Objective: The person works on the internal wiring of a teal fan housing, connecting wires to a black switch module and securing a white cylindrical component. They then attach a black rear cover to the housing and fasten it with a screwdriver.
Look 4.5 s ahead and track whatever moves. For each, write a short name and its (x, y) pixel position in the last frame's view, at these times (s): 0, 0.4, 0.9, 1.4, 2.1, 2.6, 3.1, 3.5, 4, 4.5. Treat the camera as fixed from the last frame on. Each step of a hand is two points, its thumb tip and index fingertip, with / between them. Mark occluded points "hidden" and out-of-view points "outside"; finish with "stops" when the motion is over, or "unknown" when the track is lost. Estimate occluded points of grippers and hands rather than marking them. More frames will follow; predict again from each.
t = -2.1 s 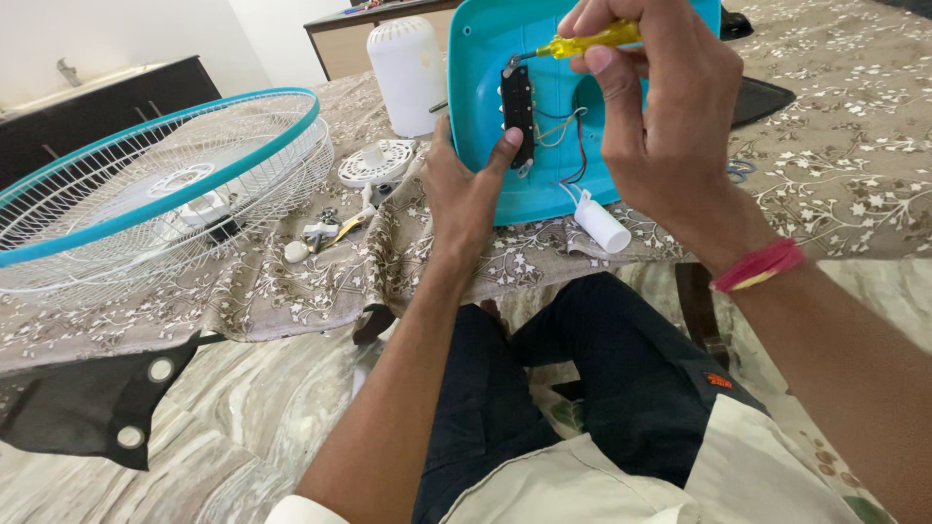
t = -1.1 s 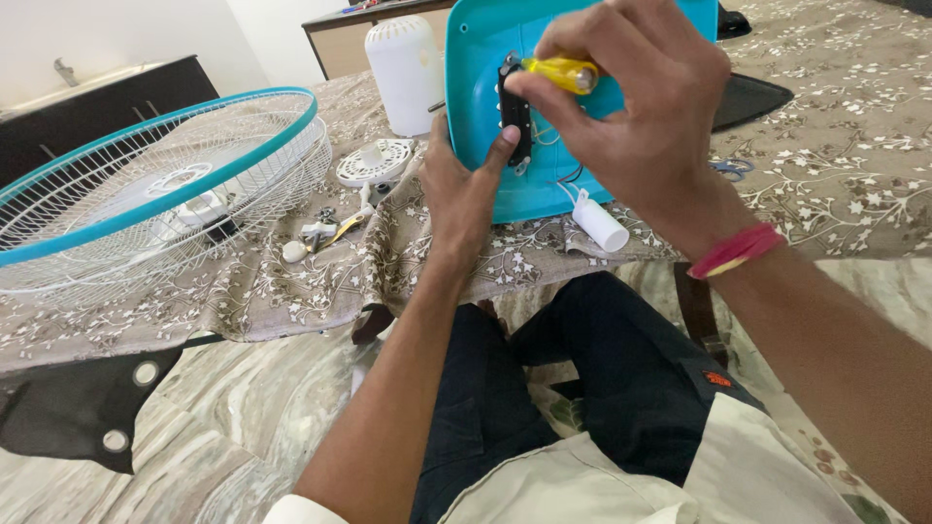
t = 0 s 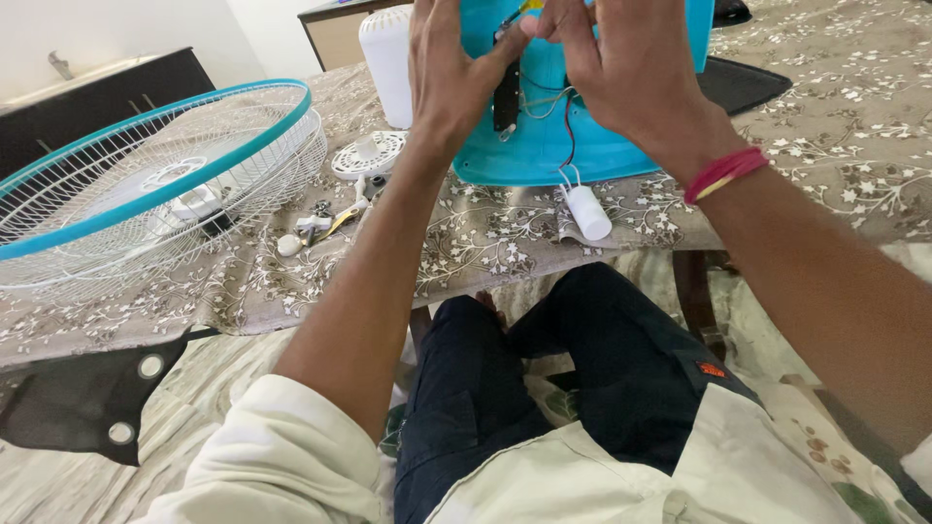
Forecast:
yellow screwdriver: (527, 7) (539, 12) (535, 13) (531, 32) (525, 61) (574, 12) (542, 13) (537, 16) (531, 19) (525, 23)
teal fan housing: (565, 70) (570, 75) (566, 68) (567, 63) (575, 58) (590, 56) stops
left hand: (522, 26)/outside (502, 45)/outside (495, 46)/(499, 20) (492, 50)/(471, 1) (518, 116)/(474, 74) (534, 124)/(473, 82) (534, 125)/(478, 85) stops
right hand: outside/(549, 18) (540, 14)/(531, 2) (563, 4)/(559, 1) unknown

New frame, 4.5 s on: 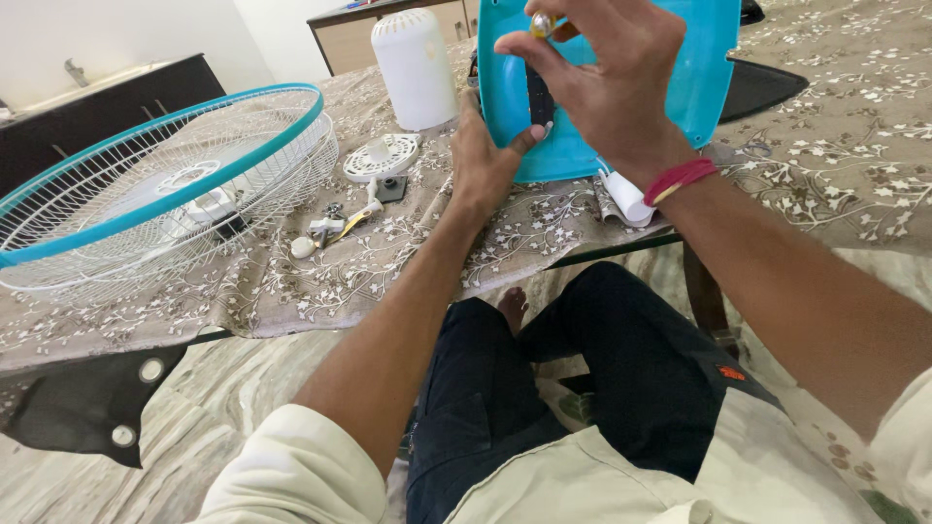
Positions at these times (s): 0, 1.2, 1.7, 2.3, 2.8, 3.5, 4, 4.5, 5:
yellow screwdriver: (543, 26) (544, 35) (567, 37) (589, 40) (572, 110) (573, 119) (601, 105) (611, 102) (616, 100)
left hand: (545, 131)/(490, 92) (542, 132)/(486, 89) (539, 132)/(479, 87) (526, 125)/(486, 87) (522, 121)/(487, 90) (530, 123)/(492, 87) (445, 109)/(433, 96) (307, 194)/(323, 185) (344, 167)/(351, 160)
right hand: (509, 45)/(534, 21) (551, 49)/(530, 16) unknown

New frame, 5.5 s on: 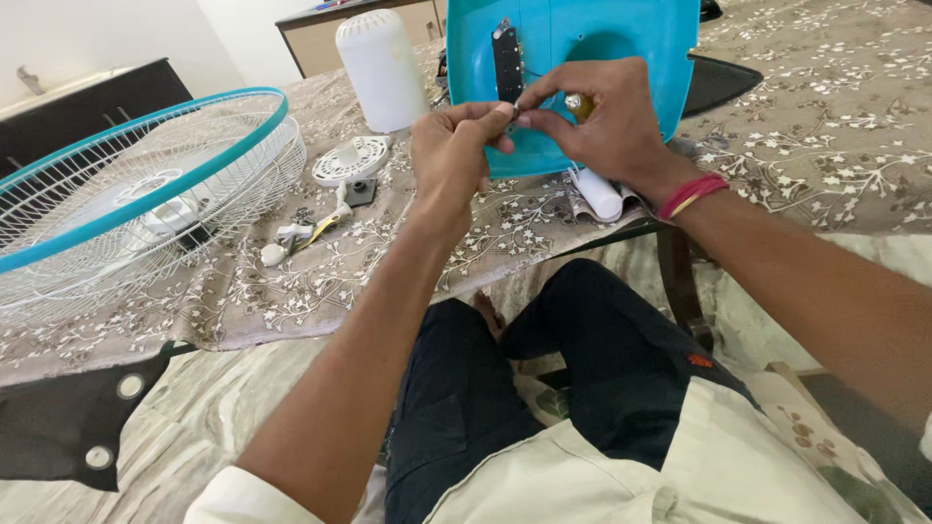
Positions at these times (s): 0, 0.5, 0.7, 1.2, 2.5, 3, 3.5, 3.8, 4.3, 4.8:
yellow screwdriver: (580, 105) (575, 103) (568, 107) (552, 115) (544, 126) (560, 106) (554, 119) (546, 122) (534, 128) (537, 129)
left hand: (504, 109)/(509, 113) (468, 101)/(457, 94) (481, 107)/(449, 84) (500, 135)/(467, 96) (520, 136)/(459, 97) (526, 143)/(468, 100) (501, 131)/(466, 94) (491, 139)/(464, 94) (501, 152)/(469, 97) (497, 151)/(465, 97)
right hand: (517, 119)/(525, 102) (524, 121)/(532, 111) (523, 127)/(529, 119) (515, 133)/(521, 126) (506, 134)/(530, 120) (505, 126)/(532, 116) (515, 141)/(517, 118) (515, 137)/(522, 125) (508, 129)/(530, 118) (508, 137)/(527, 119)

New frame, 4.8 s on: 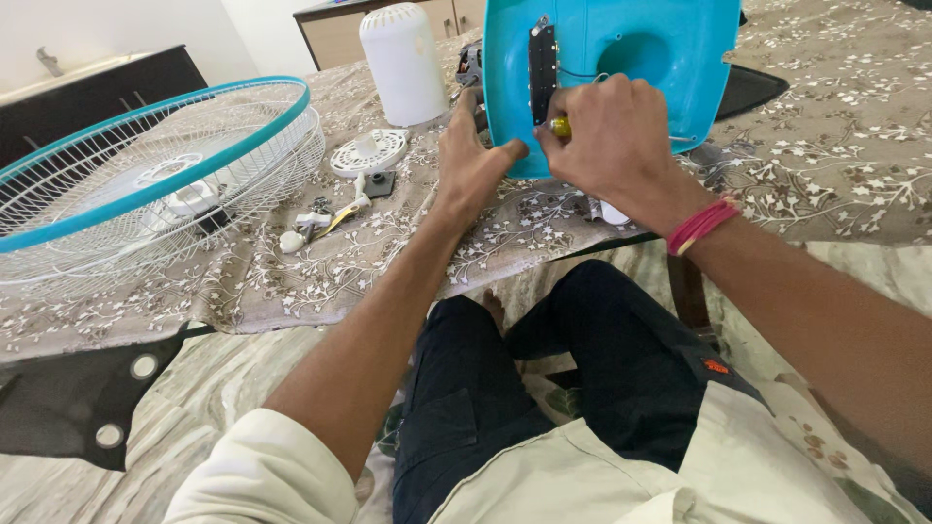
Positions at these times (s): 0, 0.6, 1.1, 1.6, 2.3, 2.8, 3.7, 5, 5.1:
yellow screwdriver: (562, 128) (560, 129) (558, 132) (558, 132) (649, 87) (613, 146) (578, 158) (570, 165) (569, 149)
left hand: (520, 148)/(490, 94) (522, 150)/(485, 91) (521, 149)/(482, 89) (521, 150)/(482, 90) (535, 136)/(494, 96) stops
right hand: (532, 134)/(553, 118) (536, 127)/(554, 117) (537, 131)/(556, 119) (537, 132)/(555, 125) (630, 68)/(623, 90) (582, 140)/(593, 130) (528, 155)/(560, 145) (543, 168)/(545, 138) (550, 157)/(543, 121)

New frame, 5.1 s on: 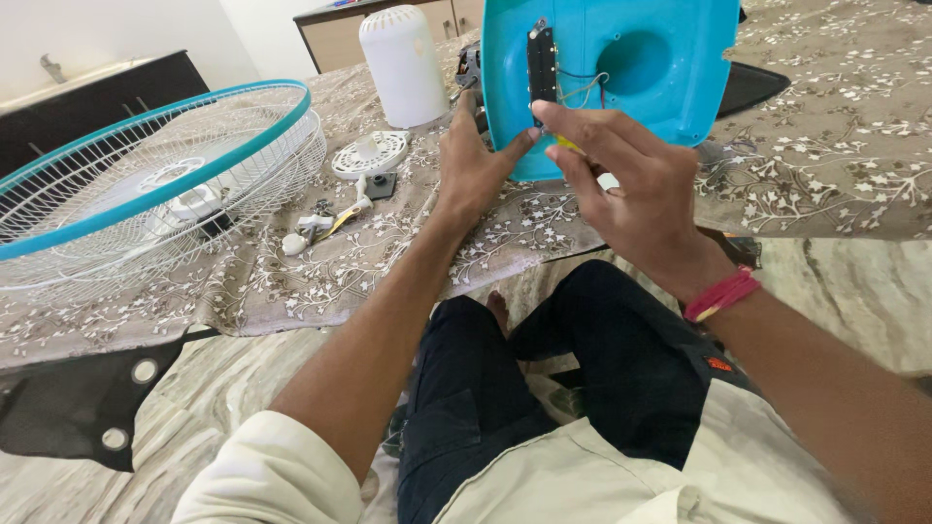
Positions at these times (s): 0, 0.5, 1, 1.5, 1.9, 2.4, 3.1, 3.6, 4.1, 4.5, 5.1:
yellow screwdriver: (569, 146) (570, 177) (597, 149) (554, 147) (560, 147) (536, 139) (586, 142) (568, 180) (562, 165) (645, 117) (611, 114)
left hand: (537, 135)/(490, 97) (535, 135)/(492, 96) (557, 145)/(488, 84) (561, 147)/(512, 46) (543, 150)/(539, 115) (530, 143)/(533, 119) (531, 133)/(472, 63) (539, 145)/(486, 94) (540, 145)/(488, 91) (501, 124)/(462, 105) (298, 204)/(306, 206)
right hand: (550, 154)/(543, 118) (543, 185)/(545, 151) (543, 132)/(590, 140) (530, 158)/(552, 118) (529, 161)/(545, 127) (513, 156)/(538, 129) (573, 153)/(577, 129) (554, 176)/(552, 152) (534, 171)/(548, 141) (639, 89)/(643, 97) (595, 95)/(603, 89)

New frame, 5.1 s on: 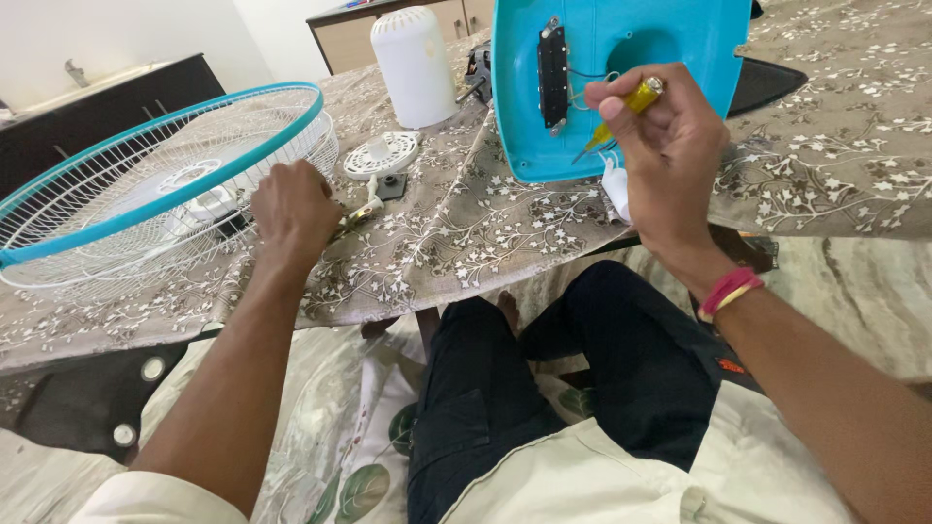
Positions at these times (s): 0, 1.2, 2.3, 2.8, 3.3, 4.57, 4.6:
yellow screwdriver: (622, 114) (610, 116) (643, 154) (688, 65) (707, 42) stops
white cylindrical capacitor: (617, 192) (617, 192) (614, 198) (652, 92) (674, 47) (674, 37) (675, 36)
left hand: (312, 205)/(320, 208) (508, 124)/(504, 129) (542, 169)/(536, 161) (571, 130)/(565, 127) (621, 48)/(612, 40) (628, 43)/(617, 31) (627, 44)/(613, 31)
right hand: (605, 95)/(613, 88) (580, 122)/(575, 112) (602, 208)/(639, 173) (655, 91)/(647, 66) (671, 48)/(657, 41) (660, 46)/(679, 24) (660, 46)/(679, 24)

